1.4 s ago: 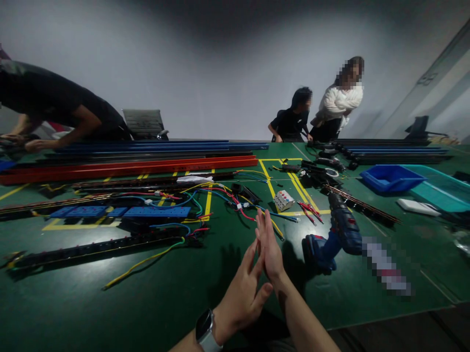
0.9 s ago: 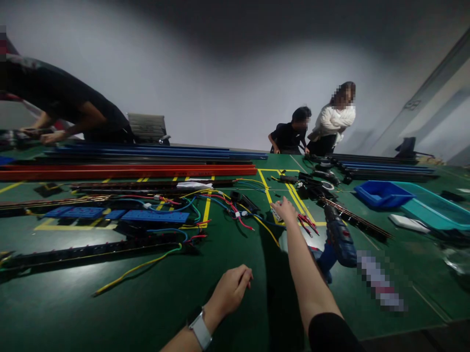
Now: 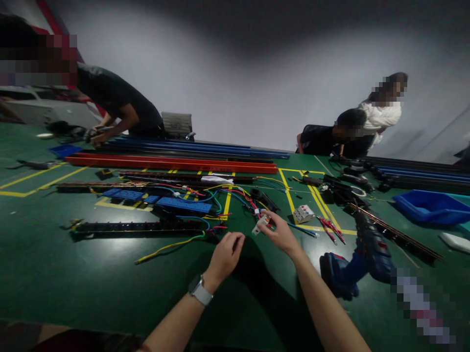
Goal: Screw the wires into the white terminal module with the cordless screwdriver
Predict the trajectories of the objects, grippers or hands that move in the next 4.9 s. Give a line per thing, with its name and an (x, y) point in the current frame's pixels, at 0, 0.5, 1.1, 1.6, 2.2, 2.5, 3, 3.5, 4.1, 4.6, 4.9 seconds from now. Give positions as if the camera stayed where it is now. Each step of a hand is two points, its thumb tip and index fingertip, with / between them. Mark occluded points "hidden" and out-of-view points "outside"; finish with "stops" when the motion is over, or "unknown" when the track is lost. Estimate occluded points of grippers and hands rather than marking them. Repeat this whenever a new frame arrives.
white terminal module: (261, 225) (254, 241) (251, 233) (253, 234) (250, 236) (254, 235) (253, 233) stops
blue cordless screwdriver: (362, 260) (362, 260) (362, 260) (362, 260) (362, 260) (362, 260) (362, 259) (345, 264) (275, 282) (266, 276) (268, 272)
long black socket strip with wires: (141, 229) (141, 229) (153, 234) (156, 233) (152, 235) (151, 235) (147, 236) (148, 235) (149, 236) (147, 236) (155, 234)
left hand: (242, 239)/(245, 237) (221, 229)/(222, 224) (239, 234)/(243, 230) (239, 234)/(245, 232) (245, 239)/(248, 231) (247, 236)/(246, 233) (248, 235)/(244, 232) (248, 235)/(244, 231) (249, 229)/(245, 227) stops
right hand: (260, 224)/(260, 211) (254, 246)/(253, 232) (253, 236)/(253, 228) (254, 236)/(253, 231) (255, 237)/(252, 231) (287, 257)/(286, 246) (348, 262)/(357, 249) (325, 256)/(326, 251) (261, 280)/(262, 284) (253, 276)/(256, 275) (255, 276)/(258, 272)

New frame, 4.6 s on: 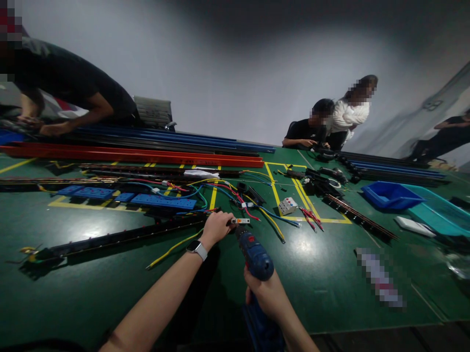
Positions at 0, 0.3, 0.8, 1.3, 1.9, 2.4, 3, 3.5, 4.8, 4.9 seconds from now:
long black socket strip with wires: (121, 239) (132, 235) (153, 230) (153, 231) (134, 237) (128, 236) (135, 235) (135, 233) (126, 237) (126, 237)

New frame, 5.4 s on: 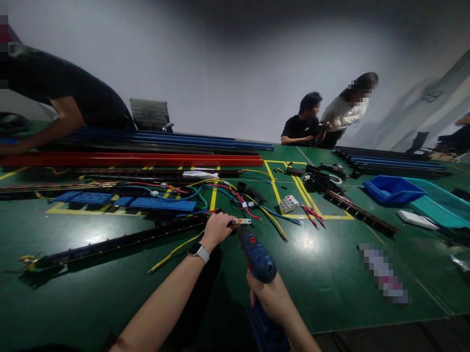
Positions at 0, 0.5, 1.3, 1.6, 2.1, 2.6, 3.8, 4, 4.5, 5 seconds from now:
long black socket strip with wires: (123, 242) (123, 242) (137, 237) (133, 240) stops
right hand: (245, 271)/(249, 273) (243, 273)/(244, 268) (240, 272)/(239, 276) (244, 272)/(244, 274) stops

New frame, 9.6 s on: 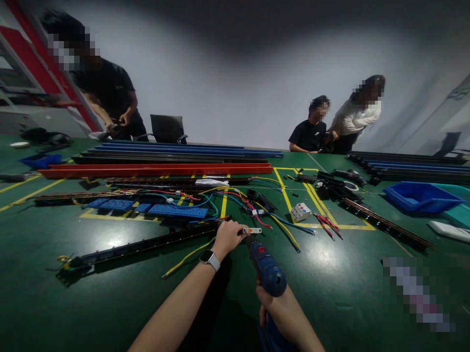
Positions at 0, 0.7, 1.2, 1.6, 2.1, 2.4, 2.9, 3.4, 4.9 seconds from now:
blue cordless screwdriver: (270, 281) (270, 280) (272, 284) (272, 292) (272, 299) (272, 299) (274, 298) (271, 300) (269, 300)
long black socket strip with wires: (145, 246) (144, 246) (142, 250) (140, 254) (139, 255) (141, 256) (141, 255) (141, 253) (144, 252)
left hand: (247, 231)/(248, 228) (247, 232)/(248, 229) (247, 234)/(246, 230) (247, 236)/(246, 232) (247, 238)/(243, 235) stops
right hand: (256, 285)/(257, 286) (256, 285)/(257, 285) (256, 289)/(258, 284) (257, 293)/(260, 292) (257, 299)/(260, 299) (258, 298)/(262, 304) (260, 297)/(264, 303) (258, 299)/(263, 305) (255, 297)/(260, 300)

